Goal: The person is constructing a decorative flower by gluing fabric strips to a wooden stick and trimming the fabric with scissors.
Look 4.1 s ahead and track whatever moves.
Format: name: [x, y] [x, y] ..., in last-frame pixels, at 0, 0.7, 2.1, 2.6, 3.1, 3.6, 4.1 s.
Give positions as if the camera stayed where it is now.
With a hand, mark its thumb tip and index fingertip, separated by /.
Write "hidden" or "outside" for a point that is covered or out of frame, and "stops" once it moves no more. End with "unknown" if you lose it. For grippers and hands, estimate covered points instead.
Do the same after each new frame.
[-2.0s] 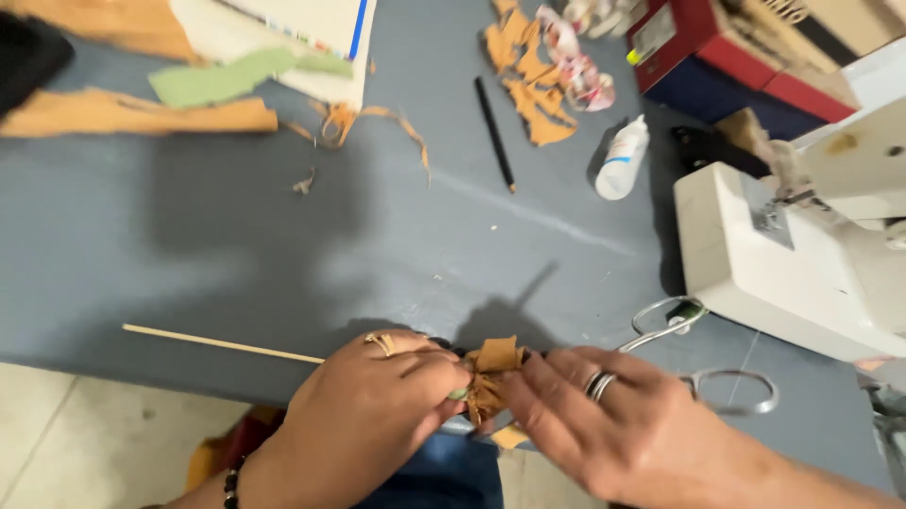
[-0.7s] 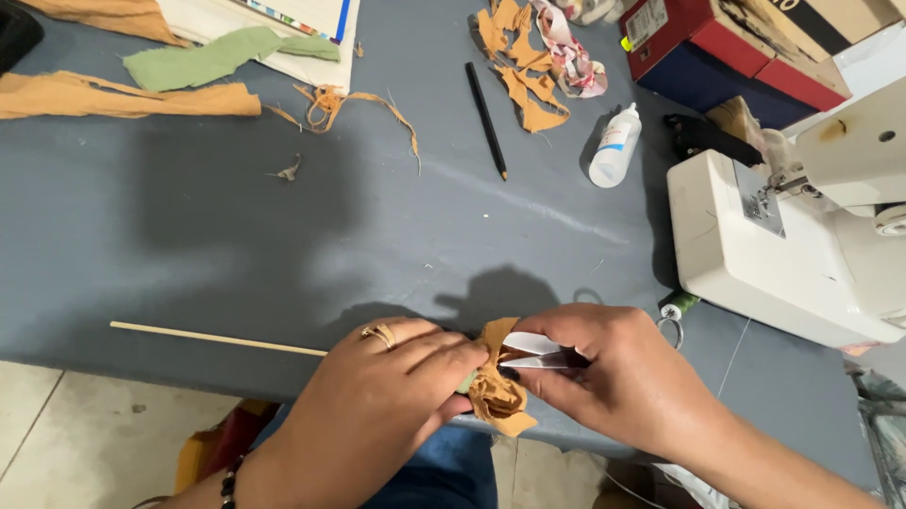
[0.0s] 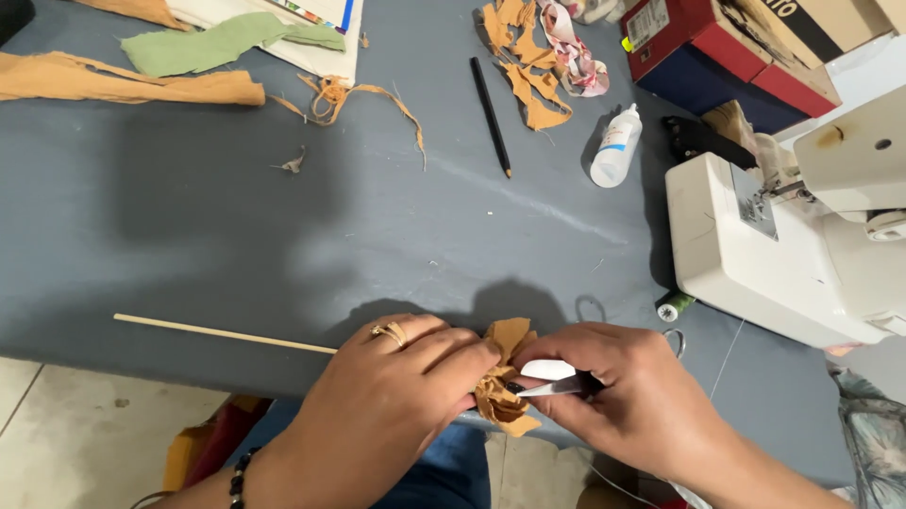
orange fabric flower on a wooden stick: [498, 385] [500, 395] [490, 383] [489, 369] [487, 397] [494, 410] [518, 378]
silver metal scissors: [578, 379] [576, 349] [576, 369] [560, 356] [539, 348] [648, 409] [662, 343]
left hand: [476, 391]/[492, 357] [456, 380]/[475, 386] [436, 376]/[440, 386] [447, 381]/[448, 390] [455, 399]/[450, 375] [455, 429]/[453, 389] [458, 440]/[439, 346]
right hand: [524, 392]/[519, 366] [597, 370]/[560, 336] [539, 408]/[519, 377] [512, 388]/[510, 383] [511, 407]/[492, 368] [546, 407]/[530, 374] [575, 310]/[539, 269]

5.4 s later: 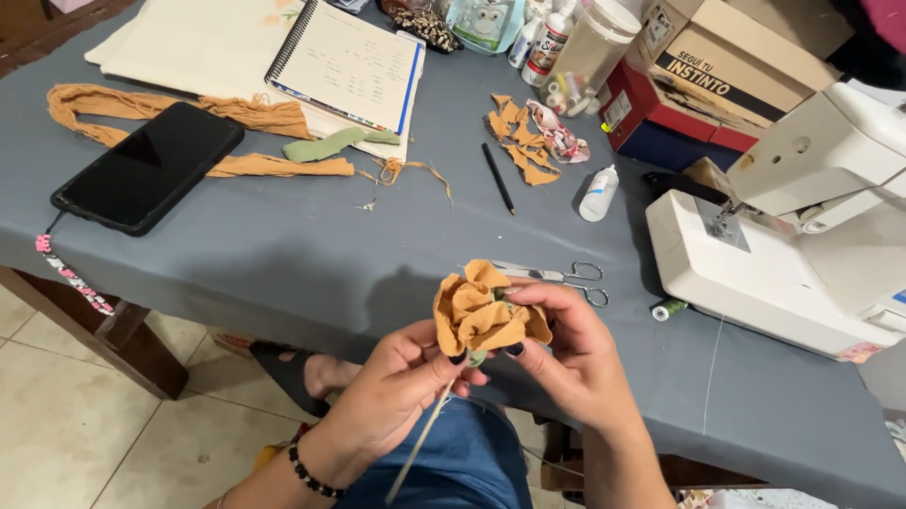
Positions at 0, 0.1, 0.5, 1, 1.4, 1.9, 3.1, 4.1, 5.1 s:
orange fabric flower on a wooden stick: [478, 314] [479, 315] [479, 319] [474, 318] [477, 312] [478, 325] [466, 348] [464, 318] [491, 323]
left hand: [465, 355]/[481, 330] [461, 357]/[477, 340] [464, 361]/[476, 329] [449, 355]/[459, 322] [455, 352]/[463, 320] [458, 362]/[457, 326] [444, 379]/[455, 345] [440, 362]/[436, 329] [450, 318]/[439, 326]
right hand: [521, 344]/[518, 298] [519, 346]/[519, 302] [499, 348]/[507, 332] [491, 356]/[506, 327] [500, 337]/[505, 320] [496, 351]/[487, 341] [487, 379]/[495, 367] [507, 339]/[507, 330] [550, 282]/[534, 261]

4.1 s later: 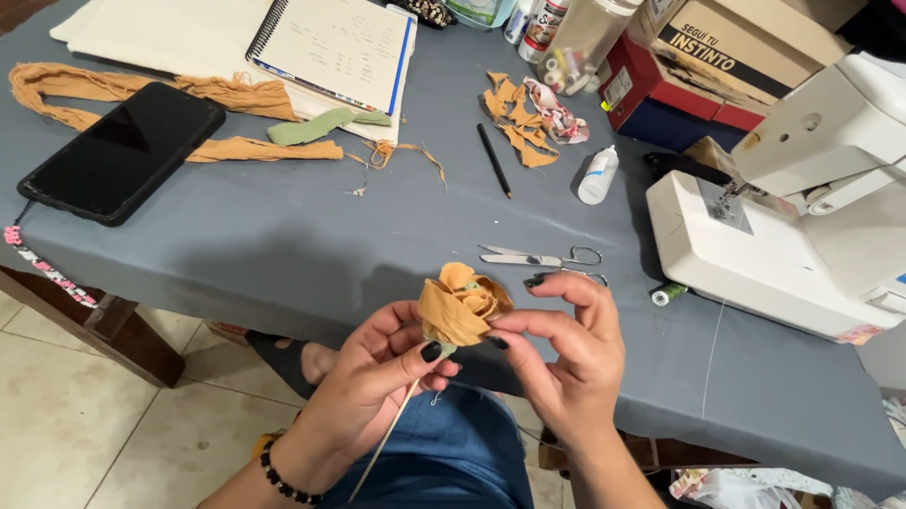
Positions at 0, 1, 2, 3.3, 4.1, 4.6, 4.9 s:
orange fabric flower on a wooden stick: [459, 307] [487, 310] [471, 285] stops
silver metal scissors: [539, 260] [528, 251] [522, 250] [492, 229] [480, 232] [510, 218] [523, 247]
left hand: [434, 352]/[430, 318] [445, 306]/[434, 314] [434, 288]/[449, 274] [449, 287]/[457, 280] [452, 286]/[457, 283] [456, 299]/[456, 288] [444, 301]/[458, 293]
right hand: [504, 329]/[503, 320] [548, 268]/[532, 246] [543, 286]/[517, 271] [495, 266]/[494, 266] [483, 284]/[508, 275] [515, 247]/[495, 249] [537, 286]/[512, 274]

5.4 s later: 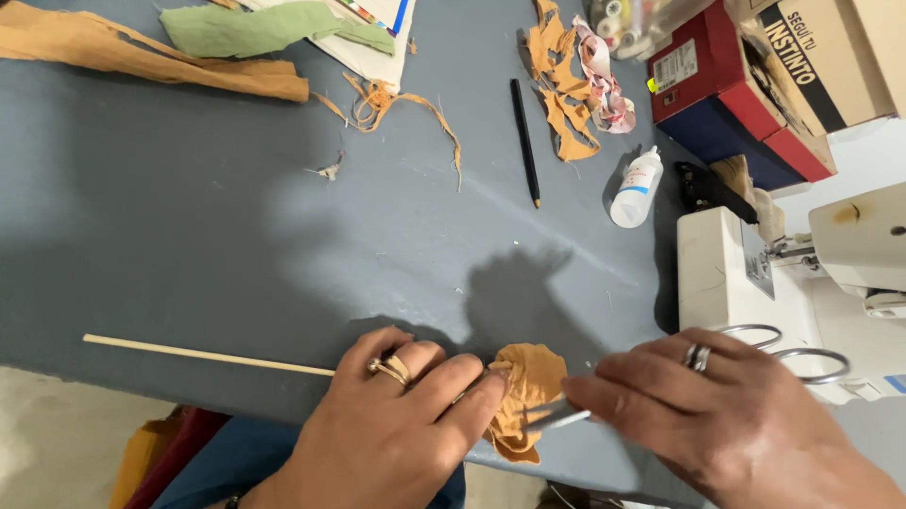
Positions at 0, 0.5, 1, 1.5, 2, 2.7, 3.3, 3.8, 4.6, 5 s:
orange fabric flower on a wooden stick: [521, 393] [517, 402] [524, 401] [517, 406] [512, 403] [535, 418] [530, 413] [517, 405] [519, 416] [511, 429]
silver metal scissors: [637, 390] [630, 384] [639, 396] [629, 391] [610, 400] [633, 398] [630, 418] [616, 408] [620, 421] [599, 417]
left hand: [460, 396]/[493, 374] [458, 391]/[480, 371] [464, 398]/[503, 380] [467, 385]/[478, 374] [460, 391]/[484, 366] [493, 426]/[509, 415] [513, 442]/[487, 443] [498, 439]/[474, 433] [468, 411]/[477, 400] [464, 397]/[466, 420]
right hand: [628, 405]/[573, 378] [617, 403]/[558, 374] [614, 407]/[565, 384] [595, 414]/[563, 379] [564, 412]/[546, 379] [593, 414]/[573, 380] [566, 456]/[573, 394] [555, 419]/[549, 394] [549, 415]/[548, 406] [551, 436]/[527, 393]

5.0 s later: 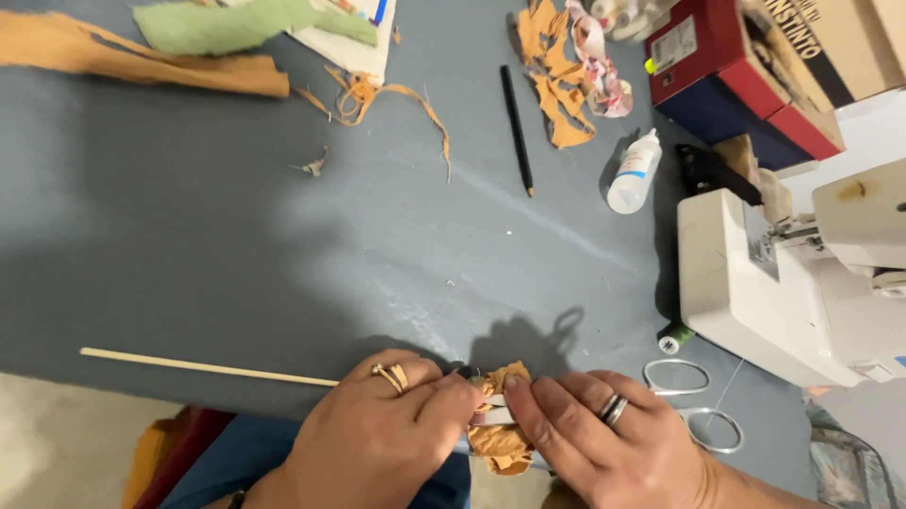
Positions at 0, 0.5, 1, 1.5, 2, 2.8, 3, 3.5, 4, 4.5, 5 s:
orange fabric flower on a wooden stick: [498, 424] [509, 419] [517, 416] [512, 413] [513, 425] [504, 426] [504, 421] [507, 433] [517, 434] [523, 430] [520, 417]
silver metal scissors: [587, 410] [617, 433] [624, 433] [617, 426] [621, 433] [570, 420] [601, 422] [591, 437] [626, 449] [630, 459] [616, 447]
left hand: [452, 393]/[454, 416] [466, 410]/[482, 395] [472, 407]/[486, 391] [473, 389]/[478, 392] [466, 409]/[476, 400] [477, 398]/[480, 391] [474, 405]/[482, 397] [467, 417]/[485, 399] [499, 430]/[472, 384] [501, 436]/[489, 394] [487, 410]/[488, 398]
right hand: [539, 431]/[515, 388] [560, 437]/[543, 409] [573, 427]/[553, 411] [540, 408]/[551, 407] [567, 434]/[547, 416] [537, 432]/[525, 400] [530, 416]/[515, 404] [536, 464]/[519, 410] [583, 454]/[555, 419] [577, 473]/[560, 427] [549, 450]/[541, 415]

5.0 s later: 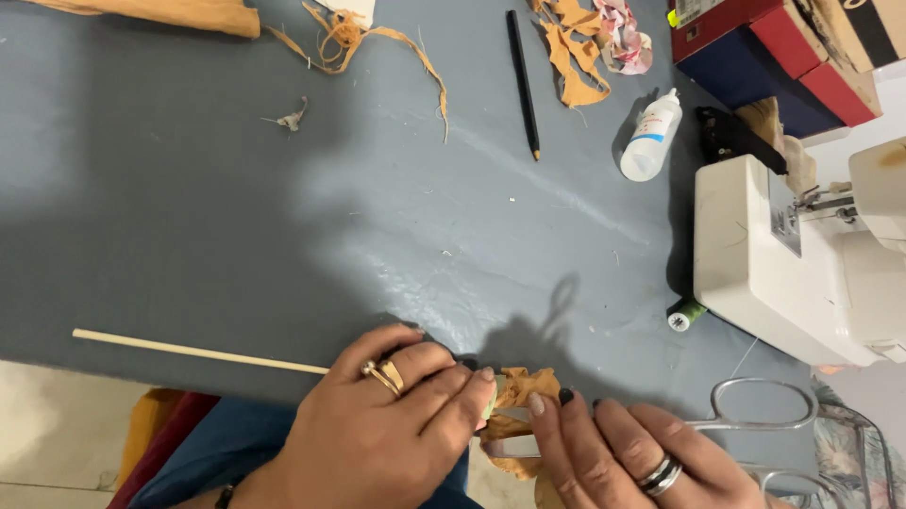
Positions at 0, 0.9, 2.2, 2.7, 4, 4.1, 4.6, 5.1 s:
orange fabric flower on a wooden stick: [518, 404] [531, 404] [525, 382] [520, 385] [524, 386] [527, 391] [535, 412] [530, 396]
silver metal scissors: [623, 437] [647, 453] [634, 422] [628, 412] [630, 416] [640, 426] [651, 457] [623, 436]
left hand: [481, 396]/[483, 383] [501, 418]/[494, 402] [476, 388]/[492, 357] [485, 395]/[492, 358] [480, 390]/[495, 358] [486, 384]/[498, 360] [492, 394]/[500, 379] [496, 397]/[499, 379]
right hand: [548, 437]/[541, 401] [586, 454]/[567, 416] [560, 405]/[552, 388] [566, 419]/[539, 389] [569, 441]/[542, 384] [573, 443]/[559, 392] [601, 460]/[579, 419] [561, 421]/[547, 402]

